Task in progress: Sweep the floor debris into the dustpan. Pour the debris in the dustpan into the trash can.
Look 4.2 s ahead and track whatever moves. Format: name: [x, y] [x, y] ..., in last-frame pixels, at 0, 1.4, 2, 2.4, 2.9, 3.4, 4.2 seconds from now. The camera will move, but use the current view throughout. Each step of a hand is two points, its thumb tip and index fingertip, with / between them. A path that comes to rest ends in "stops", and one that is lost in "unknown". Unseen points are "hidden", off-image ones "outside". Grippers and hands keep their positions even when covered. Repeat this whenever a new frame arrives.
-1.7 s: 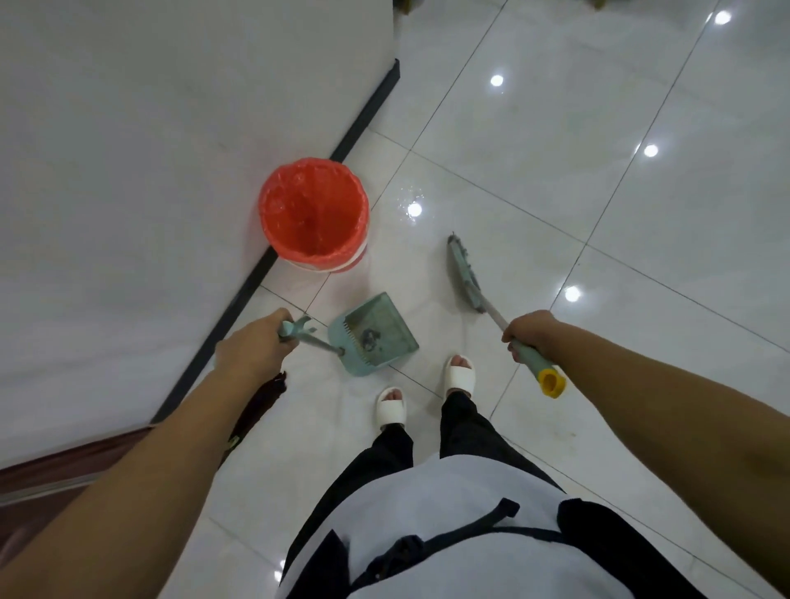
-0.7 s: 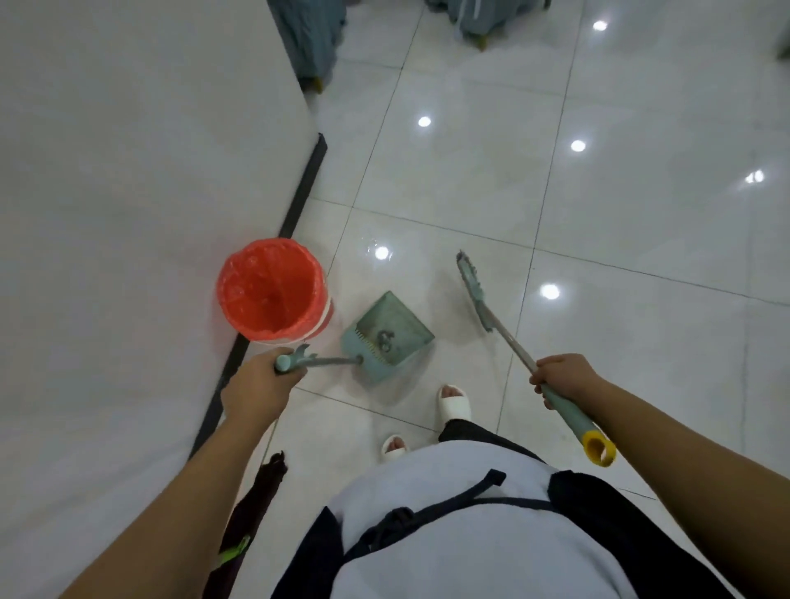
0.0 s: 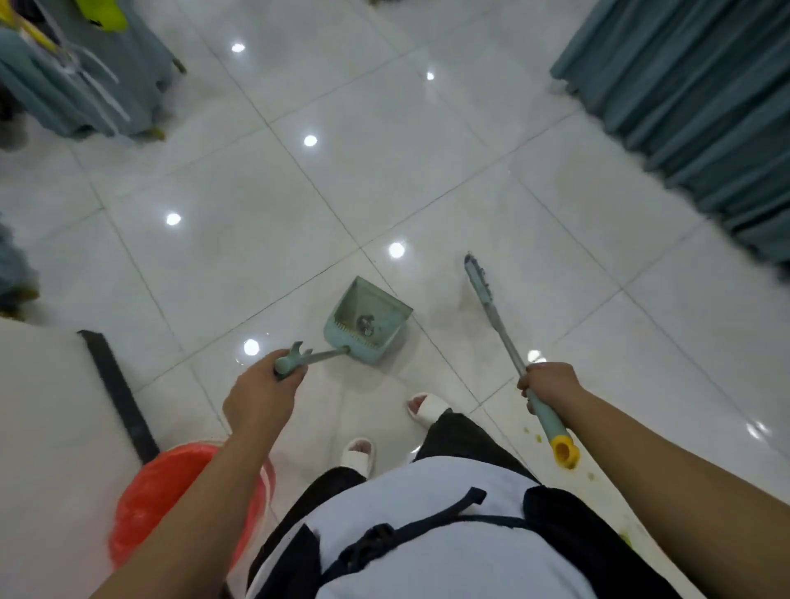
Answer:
gray-green broom with yellow tip: [506, 342] outside outside outside outside outside outside
gray-green long-handled dustpan: [364, 324] outside outside outside outside outside outside
left hand: [300, 358]/[298, 360] outside outside outside outside outside outside
right hand: [521, 393]/[518, 384] outside outside outside outside outside outside

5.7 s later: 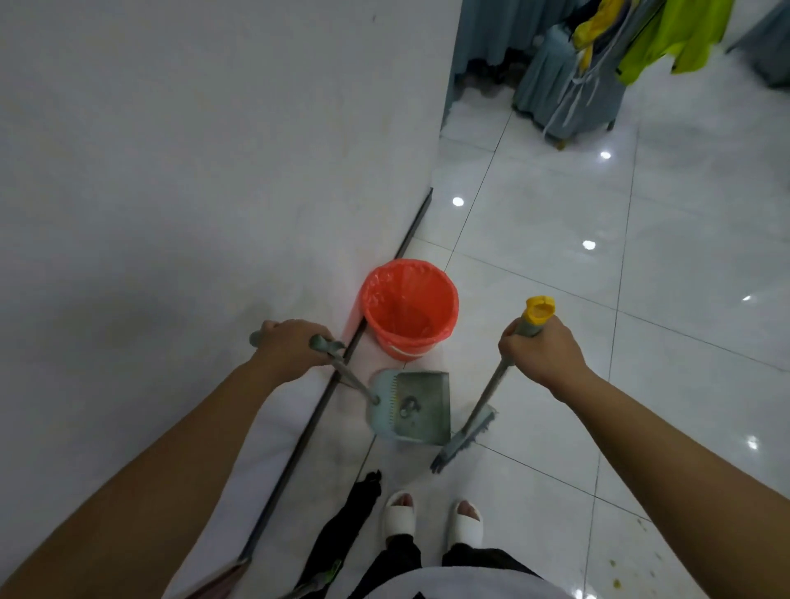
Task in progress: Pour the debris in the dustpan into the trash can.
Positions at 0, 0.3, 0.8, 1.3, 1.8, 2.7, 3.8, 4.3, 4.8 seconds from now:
gray-green broom with yellow tip: [491, 388] [528, 415] [532, 450] [489, 442] [481, 424] [491, 424] [520, 449] [540, 481] [502, 453]
gray-green long-handled dustpan: [405, 405] [442, 386] [494, 332] [442, 303] [439, 302] [416, 302] [499, 324] [459, 413] [398, 431]
left hand: [338, 352]/[333, 344] [315, 374]/[307, 366] [288, 424]/[280, 427] [245, 466]/[256, 488] [271, 485]/[281, 492] [318, 476]/[323, 472] [379, 345]/[374, 375] [442, 376]/[418, 381] [403, 397]/[408, 394]
right hand: [506, 346]/[502, 352] [544, 384]/[546, 392] [551, 425]/[554, 436] [504, 421]/[505, 430] [495, 416]/[490, 420] [503, 414]/[500, 416] [553, 452]/[550, 452] [575, 486]/[574, 485] [539, 462]/[532, 456]

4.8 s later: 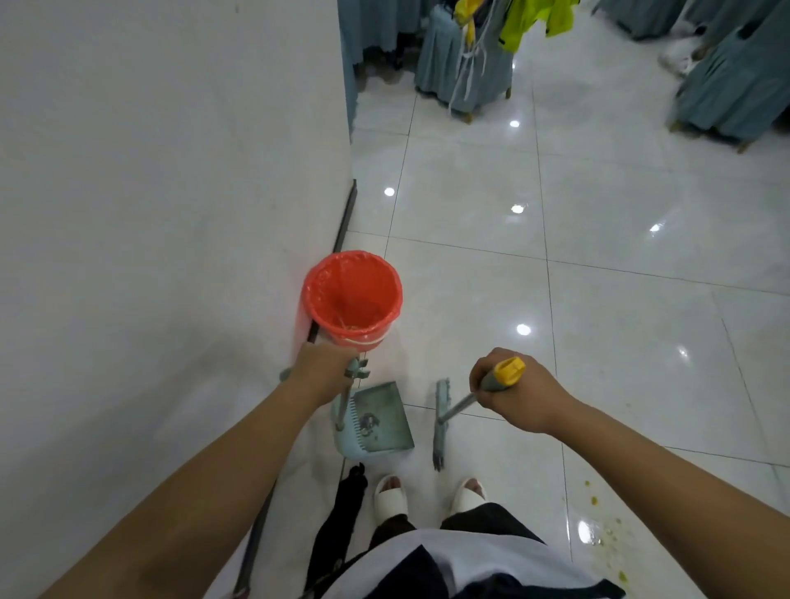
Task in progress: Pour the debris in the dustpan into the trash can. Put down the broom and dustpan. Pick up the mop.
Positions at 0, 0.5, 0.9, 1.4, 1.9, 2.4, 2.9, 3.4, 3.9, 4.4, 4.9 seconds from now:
gray-green broom with yellow tip: [460, 406] [377, 388] [366, 382] [358, 361] [348, 337] [324, 305] [312, 303] stops
gray-green long-handled dustpan: [370, 420] [347, 427] [348, 429] [354, 419] [338, 390] [327, 382] [359, 391] stops
flat mop with green grip: [336, 534] [336, 534] [336, 534] [336, 534] [336, 534] [336, 534] [336, 534] [336, 534] outside [321, 545] outside
left hand: [352, 376]/[356, 372] [304, 394]/[307, 385] [342, 434]/[302, 418] [339, 376]/[317, 375] [325, 345]/[318, 343] [309, 337]/[291, 317] [283, 427]/[276, 414] outside outside outside outside
right hand: [481, 398]/[473, 393] [360, 368]/[355, 364] [330, 366]/[327, 362] [310, 356]/[307, 351] [294, 314]/[295, 311] [268, 266]/[269, 258] [285, 293]/[283, 278] [216, 586]/[208, 577] outside outside unknown

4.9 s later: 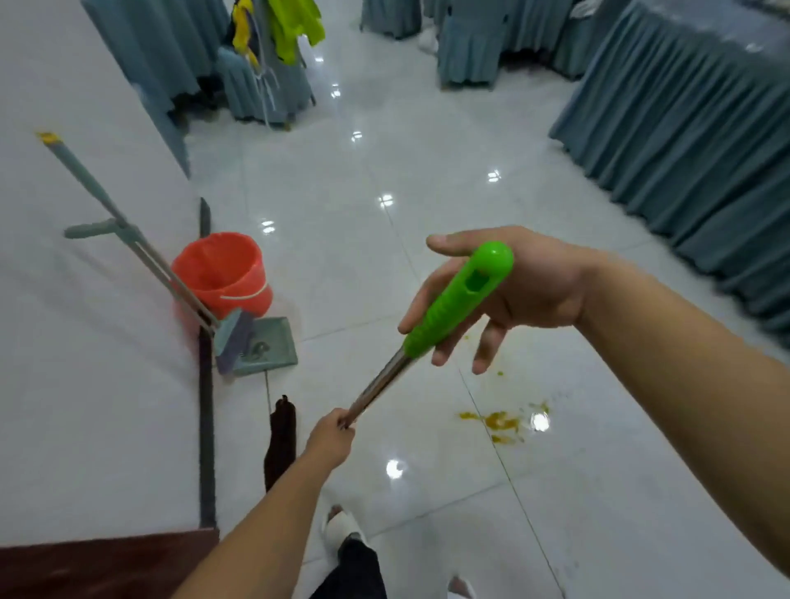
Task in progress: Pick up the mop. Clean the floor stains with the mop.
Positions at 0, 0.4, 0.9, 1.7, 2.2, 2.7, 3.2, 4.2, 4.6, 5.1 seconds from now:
flat mop with green grip: [368, 398] [486, 508] [528, 507] [522, 318] [488, 238] [506, 253] [568, 296] [519, 245] [528, 214] [531, 226]
left hand: [348, 429]/[355, 426] [453, 491]/[450, 488] [488, 499]/[481, 491] [517, 350]/[514, 340] [494, 277]/[479, 265] [514, 295]/[515, 289] [560, 369]/[562, 368] [529, 279]/[510, 278] [536, 256]/[519, 247] [537, 267]/[527, 262]
right hand: [427, 259]/[414, 325] [713, 543]/[643, 511] [708, 547]/[690, 547] [637, 422]/[646, 434] [512, 313]/[518, 319] [527, 307]/[526, 306] [620, 393]/[612, 392] [573, 333]/[563, 321] [553, 289]/[550, 273] [548, 281]/[546, 278]

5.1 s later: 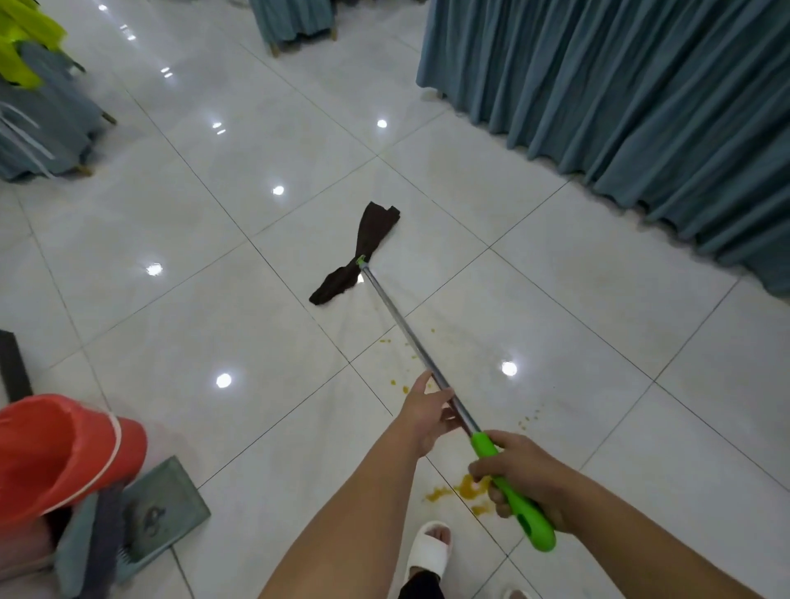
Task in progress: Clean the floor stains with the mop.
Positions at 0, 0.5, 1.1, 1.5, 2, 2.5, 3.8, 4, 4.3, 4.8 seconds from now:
flat mop with green grip: [422, 354] [449, 332] [520, 298] [558, 338] [649, 449] [752, 505] [620, 411] [699, 483] outside [737, 458]
left hand: [453, 396]/[437, 374] [493, 375]/[491, 375] [559, 331]/[562, 334] [615, 383]/[583, 379] [744, 539]/[703, 521] outside outside/[733, 499] outside outside outside
right hand: [477, 482]/[472, 445] [549, 420]/[531, 400] [597, 361]/[572, 349] [638, 349]/[622, 351] [694, 511]/[702, 512] [752, 543]/[742, 540] [670, 467]/[653, 458] [741, 546]/[724, 536] outside/[766, 566] outside

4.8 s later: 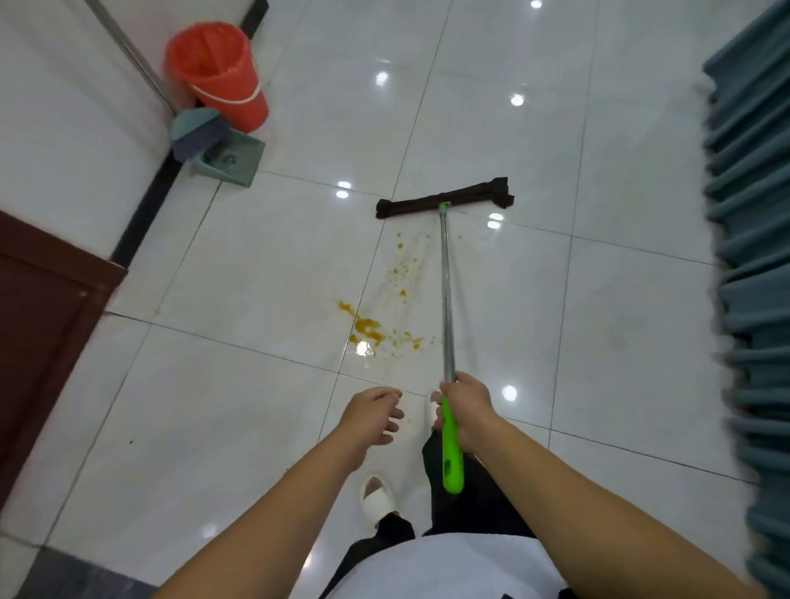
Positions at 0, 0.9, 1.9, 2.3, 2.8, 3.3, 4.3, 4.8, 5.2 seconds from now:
flat mop with green grip: [448, 321] [451, 255] [325, 341] [284, 423] outside [173, 581] outside outside outside
left hand: [394, 395]/[404, 394] [406, 282]/[411, 281] [321, 388]/[333, 375] [294, 444]/[301, 431] outside outside outside/[244, 587] outside outside
right hand: [441, 394]/[435, 385] [467, 339]/[475, 317] [277, 456]/[302, 426] [222, 550]/[256, 514] outside outside outside outside outside

